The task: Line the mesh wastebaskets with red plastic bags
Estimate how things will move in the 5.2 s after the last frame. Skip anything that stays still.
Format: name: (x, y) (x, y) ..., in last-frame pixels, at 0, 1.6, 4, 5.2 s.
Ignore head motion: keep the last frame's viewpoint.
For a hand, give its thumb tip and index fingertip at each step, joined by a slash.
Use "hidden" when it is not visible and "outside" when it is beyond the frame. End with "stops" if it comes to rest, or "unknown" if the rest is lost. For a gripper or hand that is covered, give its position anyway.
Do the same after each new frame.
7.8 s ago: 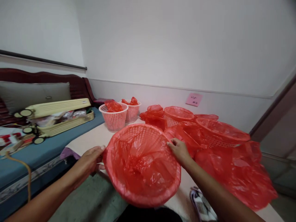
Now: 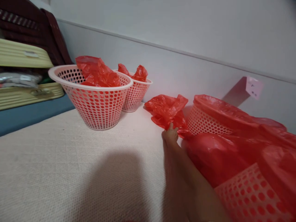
crumpled red plastic bag: hidden (168, 186) (170, 185) outside
white mesh basket holding crumpled red bag: (95, 96) (95, 96) (83, 98) outside
left hand: (142, 177)/(143, 178) outside/(150, 196) (70, 128)/(69, 128) unknown

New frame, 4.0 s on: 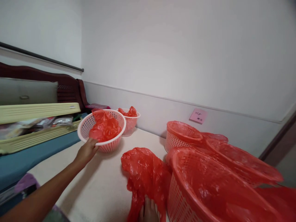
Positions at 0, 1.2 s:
crumpled red plastic bag: (146, 176) (156, 197)
white mesh basket holding crumpled red bag: (103, 130) (108, 178)
left hand: (100, 144)/(99, 145) outside/(79, 212)
right hand: (141, 204)/(141, 195) outside/(154, 211)

